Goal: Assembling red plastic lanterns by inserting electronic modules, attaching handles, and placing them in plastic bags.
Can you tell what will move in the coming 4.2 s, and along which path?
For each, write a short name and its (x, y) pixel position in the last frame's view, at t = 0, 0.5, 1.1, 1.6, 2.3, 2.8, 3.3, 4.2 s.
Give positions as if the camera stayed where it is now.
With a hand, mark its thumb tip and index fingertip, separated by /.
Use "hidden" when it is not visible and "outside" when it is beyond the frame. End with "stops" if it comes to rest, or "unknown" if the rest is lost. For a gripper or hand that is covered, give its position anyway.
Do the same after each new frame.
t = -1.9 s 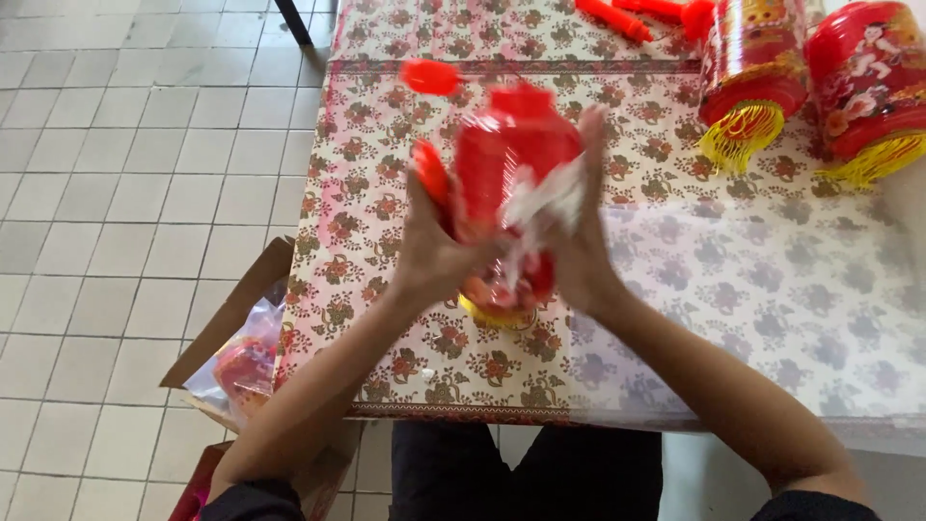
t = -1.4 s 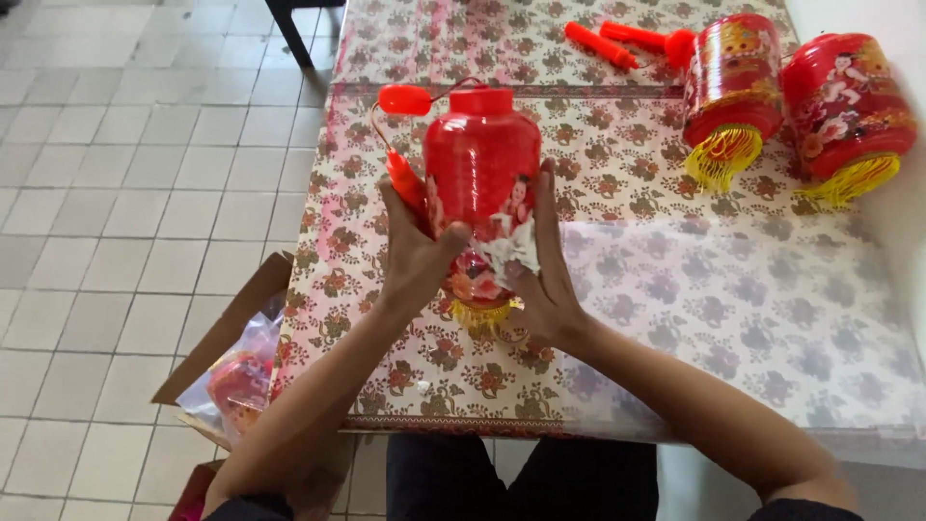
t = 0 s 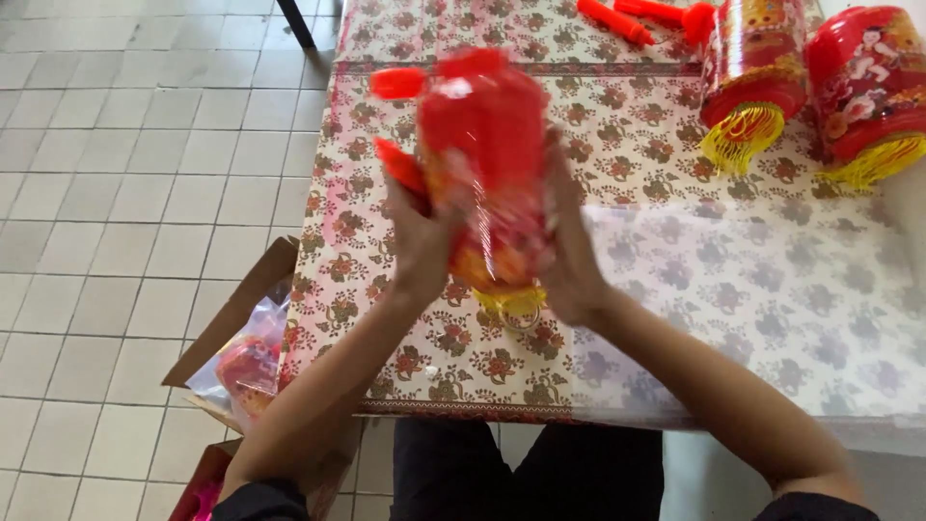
red plastic lantern with yellow tassel: (488, 174) (541, 204) (493, 151) (547, 195) (504, 183) (438, 141) (442, 136) (468, 143)
red tubular lantern handle: (407, 171) (449, 190) (426, 164) (460, 190) (427, 176) (378, 158) (382, 159) (433, 205)
small red handle cap on cord: (386, 149) (436, 170) (419, 145) (456, 169) (422, 154) (365, 132) (370, 133) (429, 191)
crumpled white tissue: hidden hidden hidden hidden hidden hidden (476, 152) (532, 89)
left hand: (486, 196)/(433, 155) (529, 256)/(475, 166) (447, 180)/(469, 139) (527, 258)/(497, 159) (487, 238)/(464, 148) (453, 187)/(410, 137) (457, 192)/(409, 137) (496, 227)/(428, 155)
right hand: (517, 238)/(560, 133) (631, 193)/(598, 106) (542, 278)/(523, 195) (627, 188)/(593, 101) (594, 119)/(552, 73) (504, 234)/(505, 142) (461, 270)/(456, 160) (480, 211)/(484, 114)

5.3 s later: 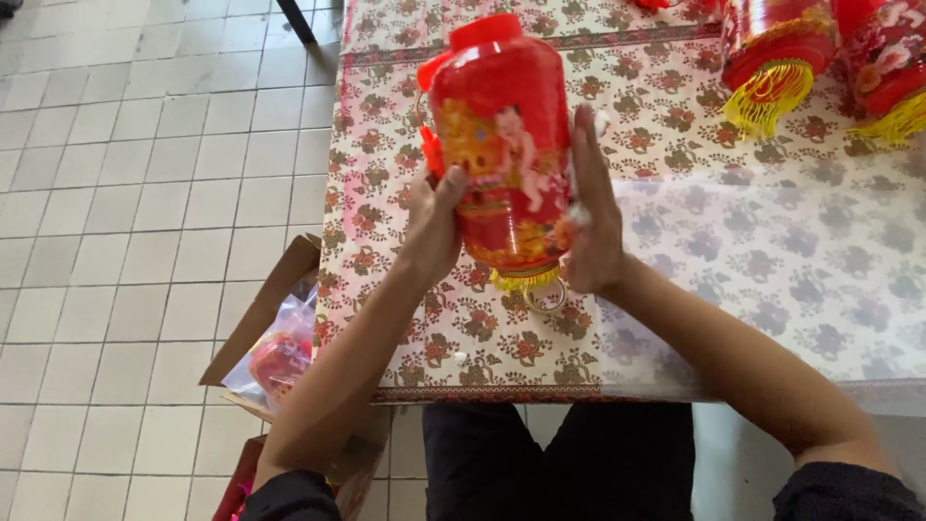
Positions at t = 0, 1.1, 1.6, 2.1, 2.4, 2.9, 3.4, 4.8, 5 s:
red plastic lantern with yellow tassel: (502, 148) (529, 128) (645, 53) (649, 81) stops
red tubular lantern handle: (435, 159) (442, 171) (431, 158) (481, 182) (515, 216) (521, 215) (512, 217) (522, 212) (520, 223)
small red handle cap on cord: (428, 137) (427, 152) (442, 129) (508, 172) (545, 211) stops
crumpled white tissue: (582, 210) (650, 147) stops
left hand: (469, 164)/(488, 145) (467, 154)/(484, 155) (457, 168)/(431, 144) (480, 189)/(479, 189) (512, 230)/(517, 210) (520, 228)/(520, 214) (521, 236)/(518, 202) (529, 225)/(524, 209) (542, 238)/(532, 211)
right hand: (575, 258)/(573, 123) (588, 176)/(571, 110) (623, 138)/(691, 37) (628, 136)/(666, 55) (538, 218)/(539, 184) (538, 233)/(538, 196) (530, 228)/(537, 191) (541, 226)/(546, 198) (541, 223)/(544, 202)

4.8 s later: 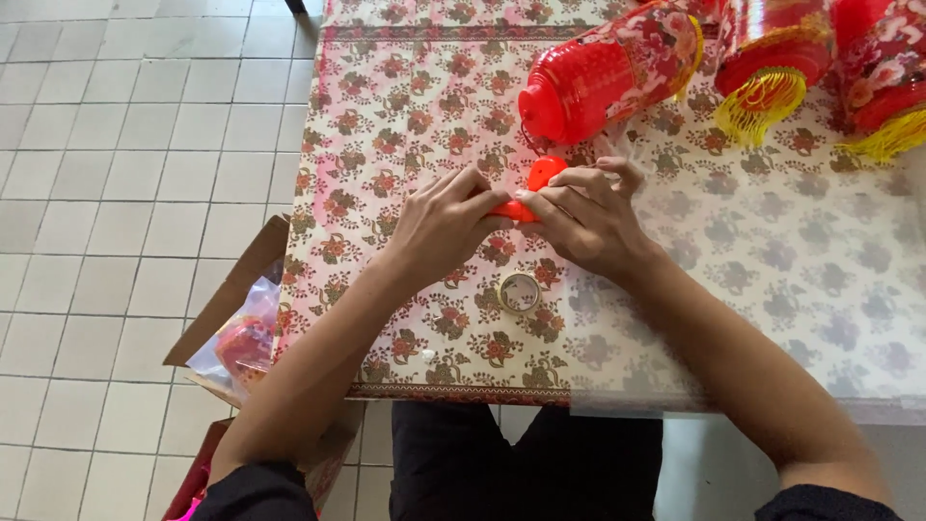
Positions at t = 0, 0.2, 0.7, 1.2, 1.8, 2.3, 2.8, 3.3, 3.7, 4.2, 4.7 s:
red tubular lantern handle: (501, 210) (498, 221) (502, 222) (497, 230) (470, 224) (488, 224) (460, 187) (448, 163) (491, 217) (475, 202) (471, 185)
small red handle cap on cord: (528, 213) (526, 216) (524, 218) (519, 221) (553, 198) (550, 225) (551, 219) stops
blue and white AA battery: hidden hidden hidden hidden (497, 194) (520, 221) (533, 263) (518, 291) stops
left hand: (507, 223)/(503, 206) (519, 238)/(512, 209) (508, 216)/(513, 213) (508, 214)/(514, 214) (487, 201)/(499, 207) (509, 223)/(509, 245) (462, 168)/(463, 210) (463, 175)/(461, 173) (506, 228)/(518, 206) (486, 205)/(509, 200) (487, 192)/(502, 200)
right hand: (519, 226)/(525, 197) (520, 222)/(523, 200) (519, 223)/(522, 202) (523, 219)/(521, 209) (542, 199)/(539, 183) (515, 239)/(518, 210) (544, 260)/(544, 251) (523, 276)/(520, 272) (525, 208)/(497, 205) (524, 214)/(511, 212) (521, 221)/(507, 211)

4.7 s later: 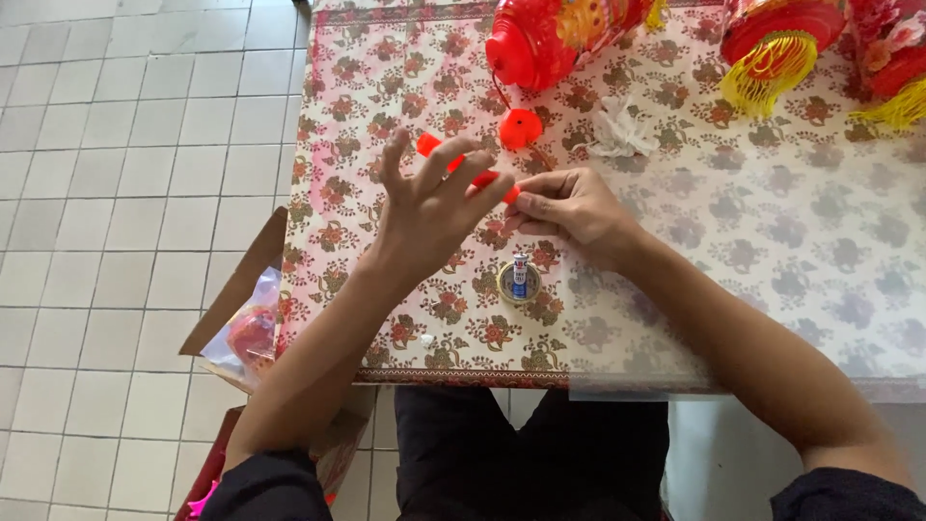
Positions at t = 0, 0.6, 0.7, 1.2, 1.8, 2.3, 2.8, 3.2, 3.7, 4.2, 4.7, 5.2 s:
red tubular lantern handle: (466, 168) (435, 150) (445, 151) (471, 171) (488, 206) (489, 195) (491, 204) (488, 207) (473, 228) (485, 200) stops
small red handle cap on cord: (551, 195) (551, 195) (551, 195) (551, 195) (541, 192) (532, 180) (525, 186) (523, 195) (515, 212) (526, 195) (532, 187) (533, 190)
blue and white AA battery: hidden (542, 255) (539, 272) (528, 278) stops
left hand: (482, 175)/(497, 182) (462, 148)/(447, 150) (465, 153)/(458, 154) (491, 180)/(482, 164) (497, 213)/(501, 195) (500, 198)/(504, 187) (504, 203)/(511, 205) (505, 203)/(512, 210) (492, 204)/(493, 235) (503, 212)/(500, 194) (496, 210)/(492, 178) (500, 217)/(495, 186)
right hand: (519, 204)/(505, 195) (559, 252)/(557, 253) (551, 272)/(557, 269) (527, 266)/(536, 264) (558, 202)/(543, 182) (533, 194)/(527, 166) (532, 194)/(529, 183) (531, 196)/(528, 191) (529, 215)/(512, 217) (522, 204)/(526, 183) (531, 196)/(533, 177) (524, 202)/(528, 182)

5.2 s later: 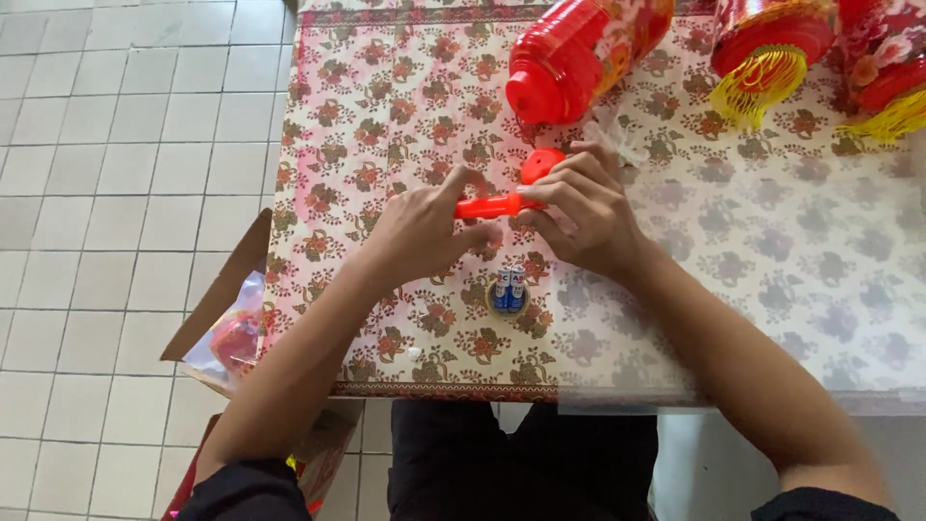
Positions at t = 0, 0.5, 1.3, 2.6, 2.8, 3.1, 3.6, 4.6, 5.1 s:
red plastic lantern with yellow tassel: (590, 49) (590, 49) (645, 55) (326, 121) (401, 157) (440, 190) (363, 159) (398, 165) (350, 136)
red tubular lantern handle: (480, 208) (481, 208) (407, 150) (297, 117) (359, 124) (400, 157) (355, 137) (365, 152) (348, 127)
small red handle cap on cord: (522, 203) (519, 202) (438, 148) (271, 103) (339, 100) (382, 126) (333, 111) (339, 136) (336, 111)
crumpled white tissue: (613, 137) (613, 137) hidden (591, 140) (601, 117) (574, 103) (475, 87) (518, 37) (450, 109)
left hand: (489, 229)/(484, 197) (492, 232)/(481, 201) (424, 153)/(420, 134) (321, 119)/(338, 83) (403, 159)/(404, 111) (464, 206)/(438, 133) (438, 180)/(401, 106) (453, 194)/(400, 141) (358, 130)/(393, 109)
right hand: (513, 215)/(518, 194) (509, 217)/(513, 192) (588, 153)/(591, 103) (576, 148)/(586, 108) (609, 119)/(605, 133) (554, 129)/(562, 69) (453, 119)/(434, 55) (525, 70)/outside (466, 137)/(449, 55)

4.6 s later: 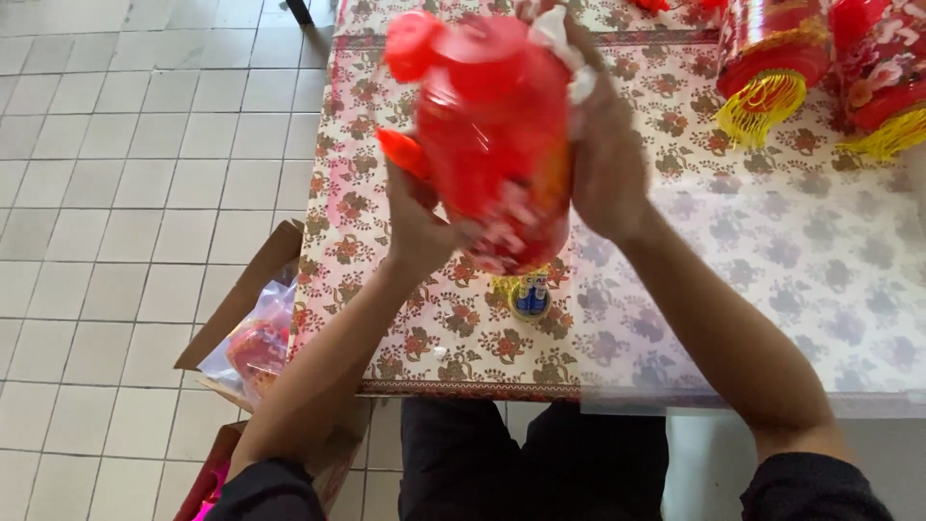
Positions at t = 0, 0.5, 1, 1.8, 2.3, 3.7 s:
red plastic lantern with yellow tassel: (495, 145) (456, 127) (439, 115) (449, 108) (461, 114) (493, 130)
red tubular lantern handle: (411, 156) (393, 134) hidden hidden (432, 173) (434, 188)
small red handle cap on cord: (389, 140) (384, 119) hidden hidden (396, 123) (413, 144)
crumpled white tissue: (564, 52) (497, 116) (490, 122) (485, 172) (535, 94) hidden
left hand: (489, 196)/(444, 147) (409, 135)/(430, 120) (378, 125)/(453, 105) (393, 143)/(466, 115) (422, 150)/(448, 138) (496, 204)/(483, 159)
right hand: (570, 80)/(536, 17) (509, 141)/(496, 69) (512, 154)/(503, 80) (507, 158)/(493, 125) (545, 123)/(537, 59) (571, 68)/(499, 95)

